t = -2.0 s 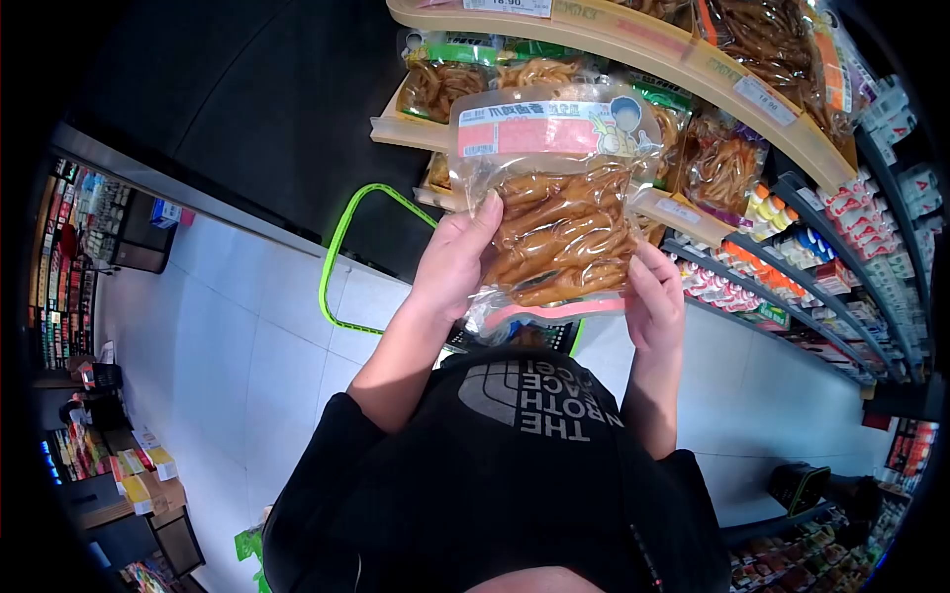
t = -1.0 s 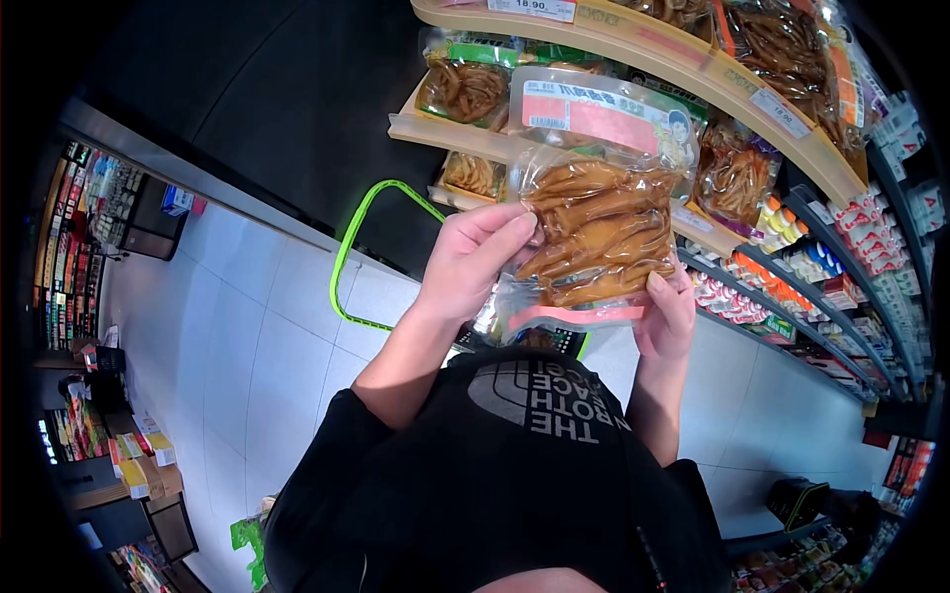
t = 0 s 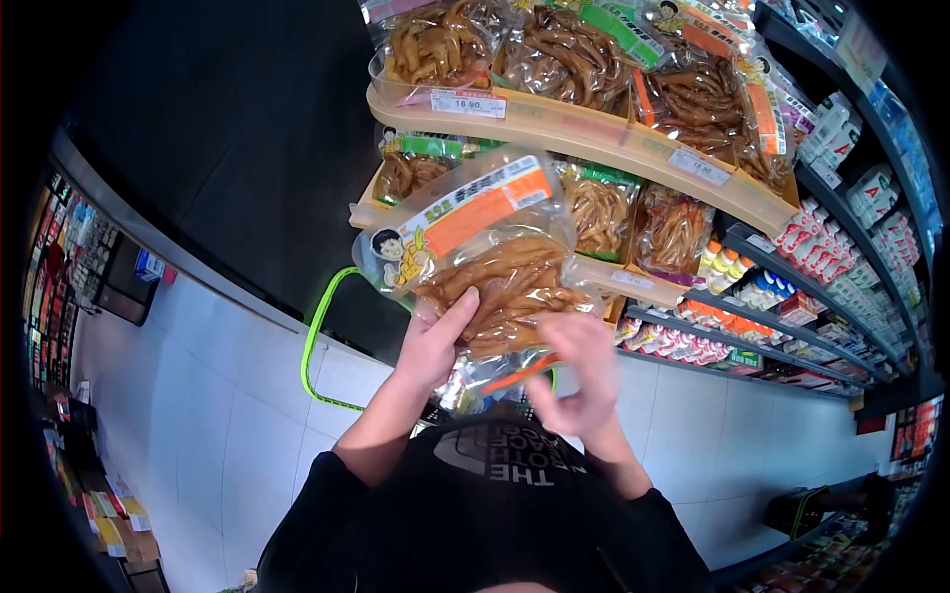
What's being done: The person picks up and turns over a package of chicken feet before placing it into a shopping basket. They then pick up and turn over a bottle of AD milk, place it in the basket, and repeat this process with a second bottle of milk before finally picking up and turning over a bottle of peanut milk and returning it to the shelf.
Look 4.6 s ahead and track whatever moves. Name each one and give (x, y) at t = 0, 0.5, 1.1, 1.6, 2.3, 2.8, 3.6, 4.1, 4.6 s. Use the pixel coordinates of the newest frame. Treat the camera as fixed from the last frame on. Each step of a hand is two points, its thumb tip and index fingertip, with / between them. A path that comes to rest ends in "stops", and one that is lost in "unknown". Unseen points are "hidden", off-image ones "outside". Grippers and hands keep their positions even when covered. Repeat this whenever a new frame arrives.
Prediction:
orange-label chicken feet package: (487, 274) (519, 300) (528, 308) (674, 190) (698, 87) (692, 105) stops
left hand: (473, 294)/(482, 266) (498, 309)/(514, 287) (517, 326)/(513, 307) (646, 220)/(616, 204) (669, 100)/(637, 68) (613, 211)/(619, 188) (425, 438)/(420, 439) (409, 451)/(407, 452) (366, 483)/(369, 487)
right hand: (525, 375)/(547, 321) (598, 323)/(586, 325) (588, 326)/(576, 327) (716, 238)/(709, 239) (733, 115)/(739, 130) (773, 179)/(776, 174) (591, 483)/(589, 490) (498, 438)/(501, 444) (487, 443)/(493, 423)

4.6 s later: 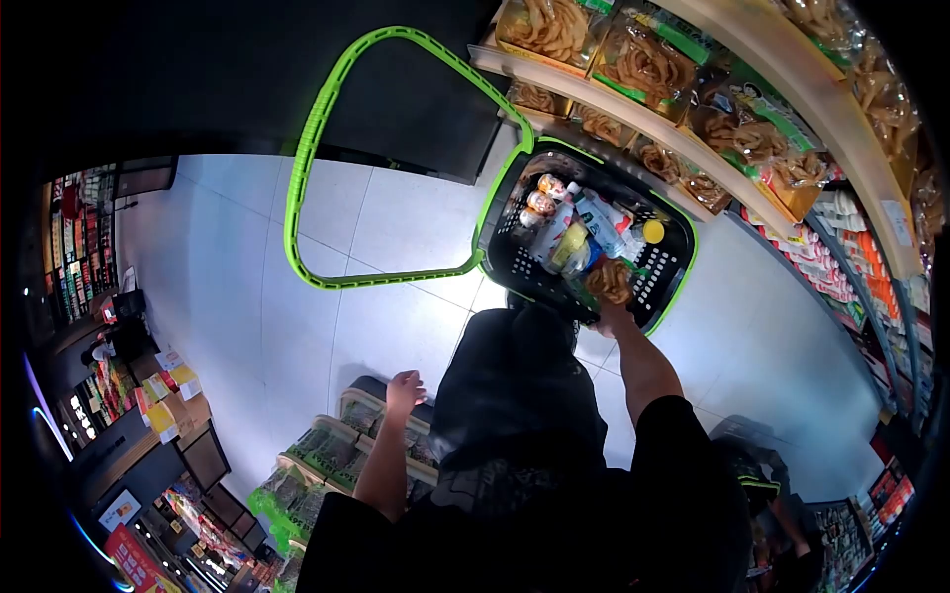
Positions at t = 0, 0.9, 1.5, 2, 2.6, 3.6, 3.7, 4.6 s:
green-label poultry feet package: (609, 280) (640, 316) (736, 383) (833, 336) (853, 367) (855, 396) (854, 401) (889, 419)
left hand: (416, 372)/(419, 373) (614, 406)/(596, 327) unknown
right hand: (591, 325)/(604, 295) (648, 458)/(645, 441) (871, 518)/(891, 405) unknown

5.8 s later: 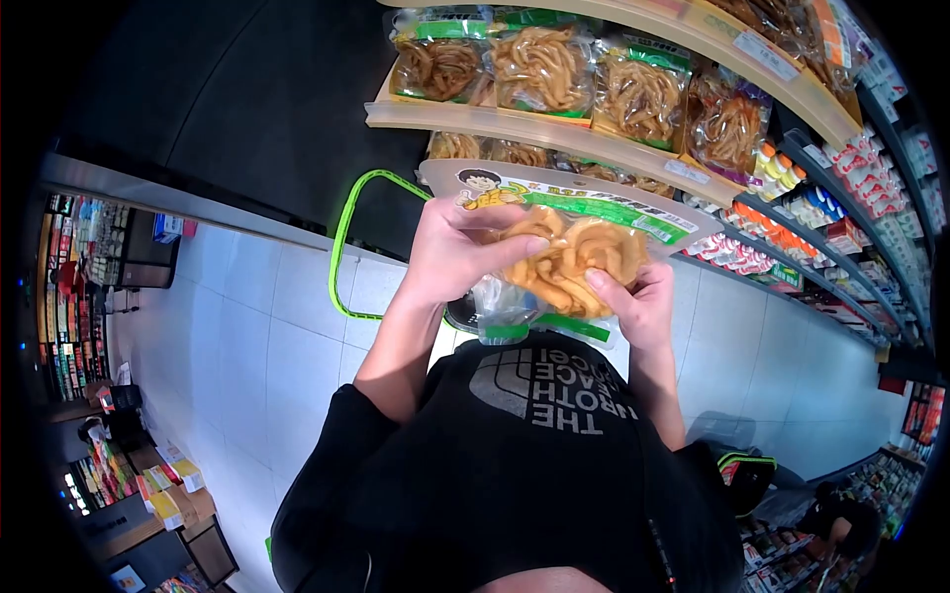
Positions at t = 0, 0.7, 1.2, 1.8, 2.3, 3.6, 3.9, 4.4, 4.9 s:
green-label poultry feet package: (564, 255) (563, 250) (562, 261) (569, 269) (570, 261) (571, 259) (570, 258) (580, 256) (585, 254)
left hand: (537, 244)/(534, 221) (531, 237)/(529, 217) (552, 256)/(547, 233) (561, 255)/(564, 237) (559, 238)/(562, 223) (553, 230)/(555, 216) (553, 229)/(556, 217) (566, 240)/(559, 214) (572, 237)/(572, 222)
right hand: (590, 276)/(589, 250) (587, 269)/(588, 237) (605, 250)/(606, 233) (606, 260)/(609, 249) (606, 247)/(607, 238) (617, 240)/(621, 221) (618, 238)/(622, 220) (620, 246)/(627, 248) (619, 248)/(628, 252)

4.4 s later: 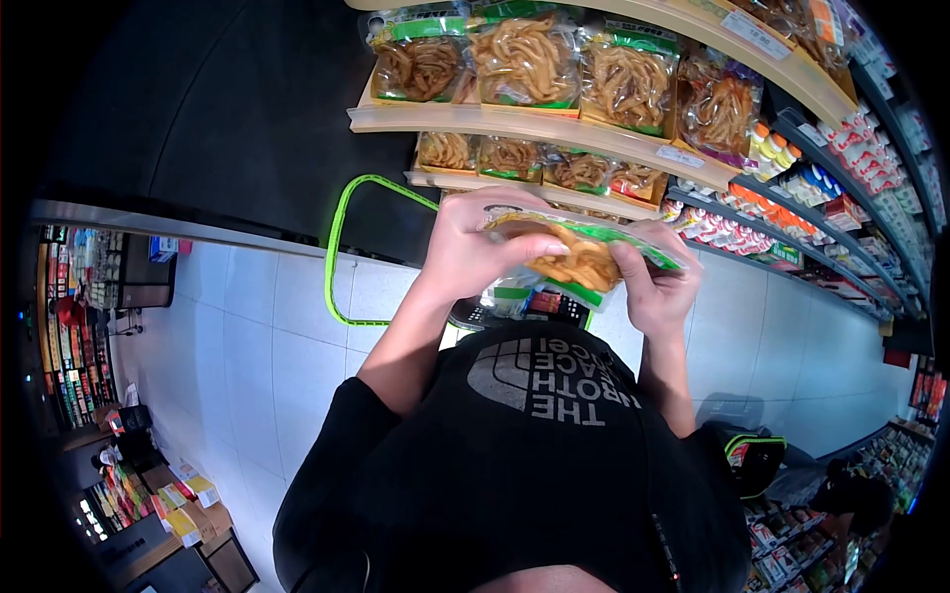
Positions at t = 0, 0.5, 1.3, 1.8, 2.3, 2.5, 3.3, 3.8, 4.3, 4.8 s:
green-label poultry feet package: (573, 258) (577, 256) (531, 146) (541, 207) (555, 211) (558, 210) (577, 219) (572, 214) stops
left hand: (557, 243)/(548, 216) (563, 240)/(562, 223) (550, 298)/(526, 155) (493, 188)/(502, 171) (534, 200)/(532, 176) (537, 195)/(533, 174) (556, 205)/(551, 182) (533, 208)/(535, 197) stops
right hand: (614, 245)/(622, 247) (613, 247)/(623, 250) (514, 246)/(533, 185) (607, 175)/(649, 122) (609, 189)/(612, 183) (609, 185)/(611, 180) (632, 198)/(634, 192) stops

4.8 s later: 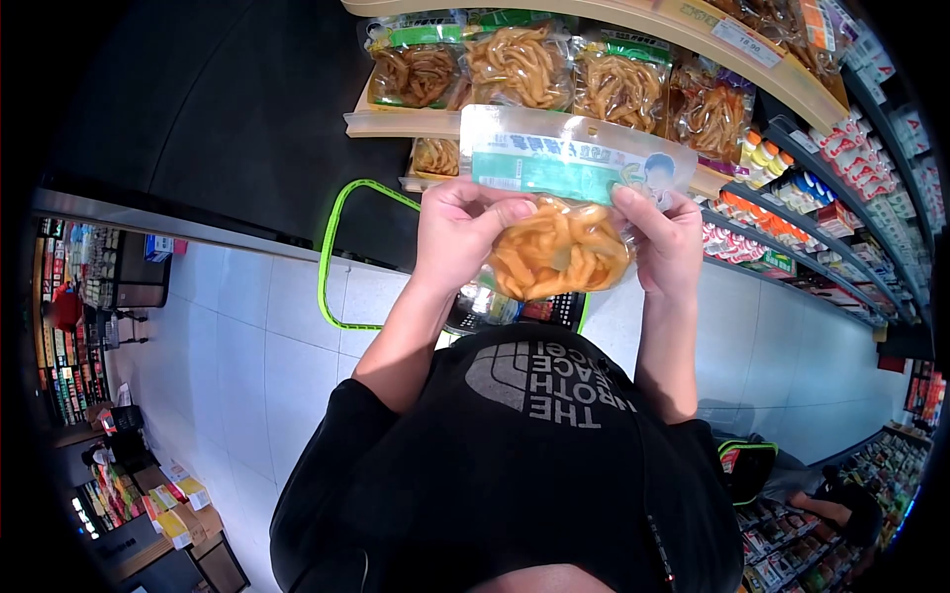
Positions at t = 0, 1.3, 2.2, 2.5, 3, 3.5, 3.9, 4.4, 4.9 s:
green-label poultry feet package: (564, 215) (553, 155) (633, 113) (630, 90) stops
black shopping basket with green handle: (514, 310) (514, 310) (514, 310) (514, 310) (514, 310) (514, 310) (444, 280) (421, 315) (415, 329)
left hand: (528, 210)/(526, 200) (571, 242)/(522, 162) (611, 119)/(596, 96) (612, 91)/(587, 68) (638, 212)/(636, 171) (400, 339)/(389, 353) (336, 283)/(313, 282) (397, 308)/(399, 316) (389, 373)/(376, 342)
right hand: (622, 196)/(623, 191) (584, 230)/(593, 194) (651, 132)/(664, 125) (644, 100)/(671, 100) (647, 111)/(673, 125) (608, 237)/(615, 219) (598, 354)/(603, 361) (442, 277)/(442, 283) (387, 305)/(395, 313)

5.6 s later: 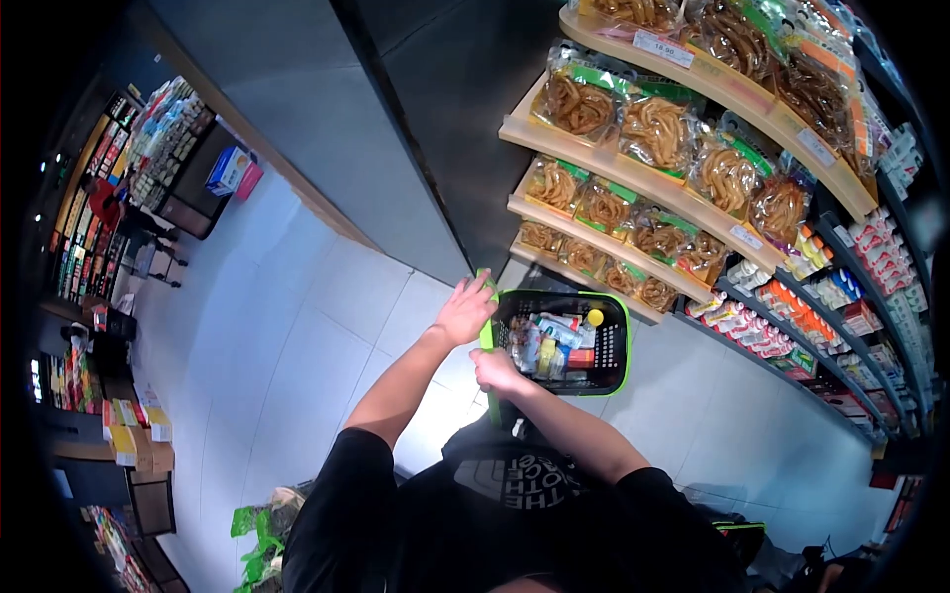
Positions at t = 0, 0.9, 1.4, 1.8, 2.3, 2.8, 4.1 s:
black shopping basket with green handle: (558, 342) (509, 358) (514, 372) (542, 405) (582, 411) (629, 376) (705, 358)
left hand: (483, 314)/(489, 308) (376, 376)/(375, 373) (393, 434)/(389, 431) (451, 486)/(440, 477) (533, 521)/(517, 511) (637, 504)/(623, 506) (794, 404)/(782, 404)
right hand: (470, 353)/(476, 363) (375, 407)/(386, 420) (408, 460)/(421, 463) (476, 504)/(481, 504) (564, 519)/(564, 518) (659, 492)/(656, 488) (794, 367)/(795, 377)

